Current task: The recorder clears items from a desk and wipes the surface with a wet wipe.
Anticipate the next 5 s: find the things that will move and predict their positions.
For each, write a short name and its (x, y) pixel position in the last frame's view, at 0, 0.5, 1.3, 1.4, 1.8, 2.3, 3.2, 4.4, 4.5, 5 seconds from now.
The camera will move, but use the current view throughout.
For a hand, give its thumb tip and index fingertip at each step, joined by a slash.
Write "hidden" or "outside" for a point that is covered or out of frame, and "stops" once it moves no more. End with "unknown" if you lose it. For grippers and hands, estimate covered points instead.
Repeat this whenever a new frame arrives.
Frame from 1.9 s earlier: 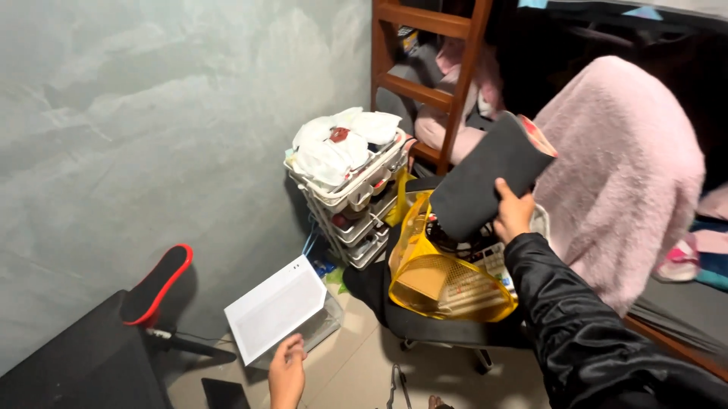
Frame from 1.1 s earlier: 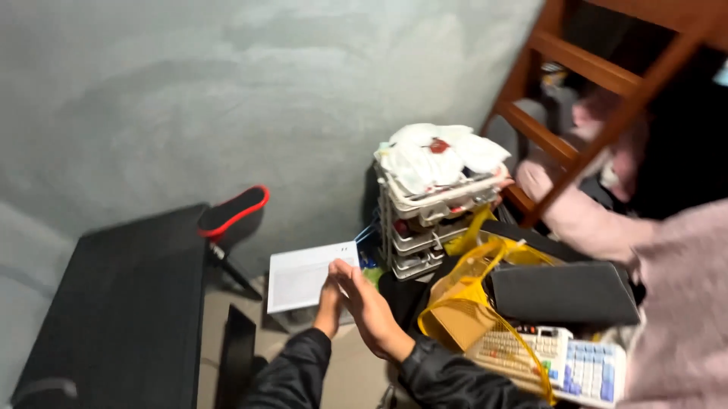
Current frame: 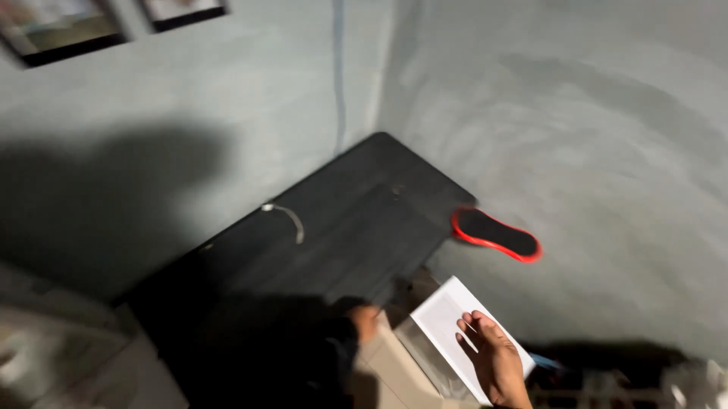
left hand: (380, 318)/(380, 314) (266, 307)/(259, 307) (142, 405)/(133, 401) outside outside/(112, 403) (208, 333)/(201, 327) outside outside outside outside
right hand: (486, 323)/(473, 317) (350, 259)/(346, 261) (214, 328)/(215, 317) (207, 335)/(208, 323) (208, 339)/(211, 324) (284, 283)/(282, 274) (188, 367)/(187, 357) outside/(285, 397) outside/(295, 399) outside

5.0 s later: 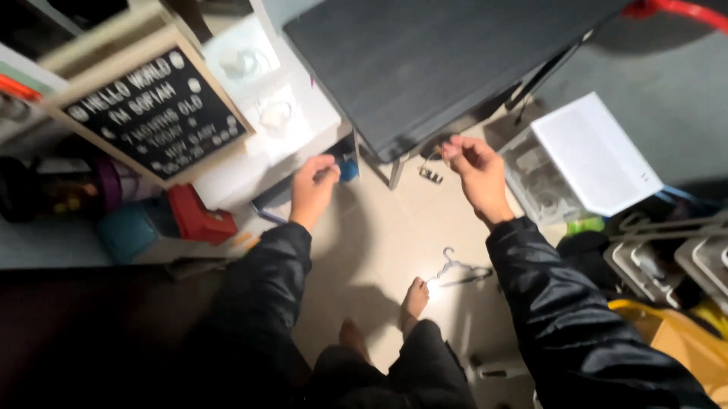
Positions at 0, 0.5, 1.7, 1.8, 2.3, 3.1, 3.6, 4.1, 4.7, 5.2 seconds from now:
yellow wet wipes pack: hidden hidden (341, 162) (341, 162) (341, 162) (341, 162) (341, 162) (348, 155) stops
left hand: (336, 166)/(332, 158) (329, 189)/(327, 182) (308, 194)/(301, 177) (307, 193)/(301, 175) (307, 194)/(296, 176) (303, 191)/(293, 172) (301, 191)/(295, 173) (301, 190)/(295, 172) (303, 188)/(292, 167) (348, 179)/(348, 174)
right hand: (452, 149)/(451, 139) (390, 167)/(388, 162) (358, 146)/(355, 146) (357, 143)/(352, 143) (352, 161)/(352, 162) (350, 149)/(347, 143) (342, 146)/(341, 138) (349, 136)/(348, 137) (344, 136)/(343, 134) (355, 143)/(355, 142)

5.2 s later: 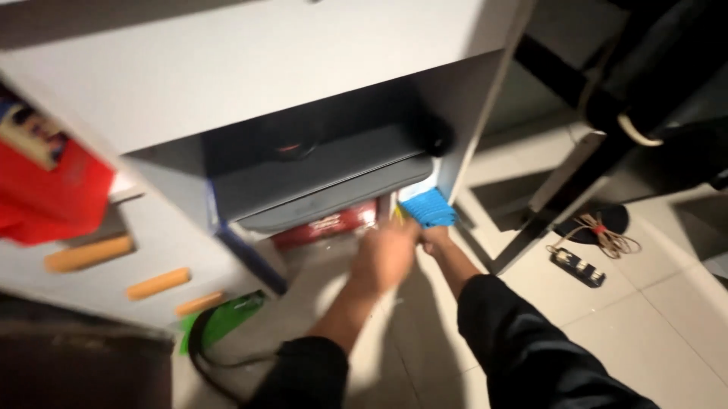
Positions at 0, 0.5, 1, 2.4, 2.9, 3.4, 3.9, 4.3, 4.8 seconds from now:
yellow wet wipes pack: (400, 215) (399, 206) (444, 238) (476, 254) (632, 150) hidden hidden hidden hidden
left hand: (404, 240)/(405, 231) (423, 224)/(424, 203) (410, 228)/(408, 210) (398, 320)/(390, 325) unknown
right hand: (416, 213)/(416, 212) (422, 218)/(420, 218) (444, 243)/(445, 247) (473, 276)/(478, 267) unknown

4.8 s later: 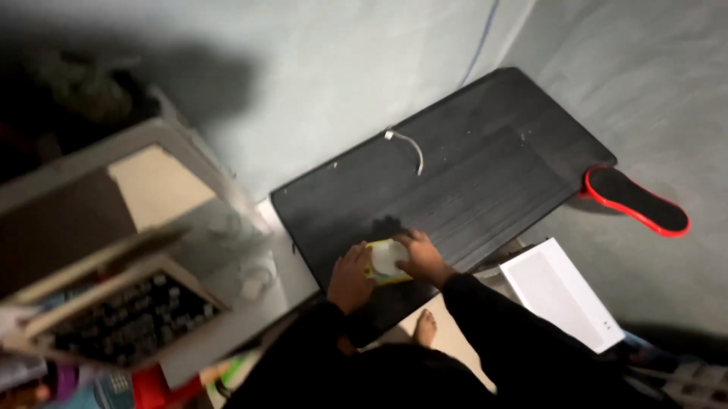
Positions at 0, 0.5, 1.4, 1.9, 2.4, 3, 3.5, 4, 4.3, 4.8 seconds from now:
yellow wet wipes pack: (387, 261) (391, 268) (387, 270) (401, 274) stops
right hand: (401, 267)/(398, 242) (398, 271)/(394, 246) (398, 284)/(389, 250) (410, 237)/(417, 235) (387, 279)/(381, 265) (384, 276)/(382, 266) (382, 275)/(382, 270) (389, 270)/(390, 266) (383, 275)/(381, 269) (379, 271)/(380, 268)

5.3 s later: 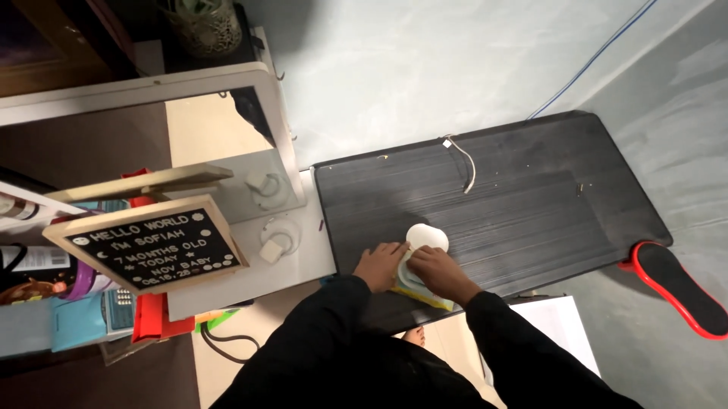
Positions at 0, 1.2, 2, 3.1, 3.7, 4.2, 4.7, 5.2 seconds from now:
left hand: (394, 281)/(407, 242) (400, 289)/(411, 275) (399, 293)/(411, 278) (401, 278)/(410, 274) (401, 280)/(413, 276) (400, 279)/(412, 277) (418, 279)/(415, 280) (418, 279)/(416, 273)
right hand: (412, 272)/(412, 270) (422, 275)/(426, 278) (429, 289)/(422, 277) (419, 274)/(426, 265) (423, 282)/(429, 274) (425, 283)/(433, 274) (436, 286)/(441, 279) (432, 287)/(438, 283)

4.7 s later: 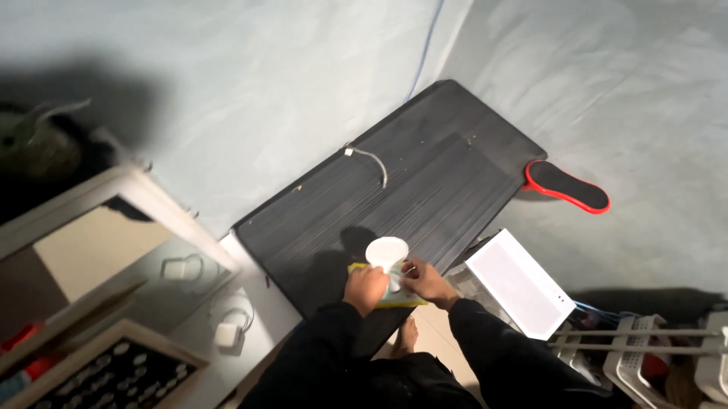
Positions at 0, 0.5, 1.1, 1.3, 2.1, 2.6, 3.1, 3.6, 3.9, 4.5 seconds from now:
yellow wet wipes pack: (390, 286) (389, 288) (386, 298) (386, 299) (386, 296) (380, 285) (387, 286) (390, 274) (476, 271) (476, 271)
white wet wipe: (394, 283) (391, 286) (391, 290) (391, 290) (383, 287) (374, 221) (340, 220) (386, 196) (460, 199) (517, 208)
left hand: (384, 283)/(382, 286) (384, 282)/(380, 278) (382, 285)/(379, 287) (382, 287)/(380, 290) (384, 279)/(380, 275) (354, 198)/(354, 196) (324, 201)/(324, 197) (375, 190)/(370, 181) (443, 182)/(442, 176) (481, 202)/(484, 186)
right hand: (402, 281)/(403, 273) (399, 284)/(403, 277) (397, 288)/(400, 281) (397, 288)/(400, 281) (398, 283)/(400, 277) (371, 279)/(374, 274) (391, 253)/(397, 230) (398, 289)/(384, 278) (480, 194)/(462, 178) (543, 196)/(526, 193)

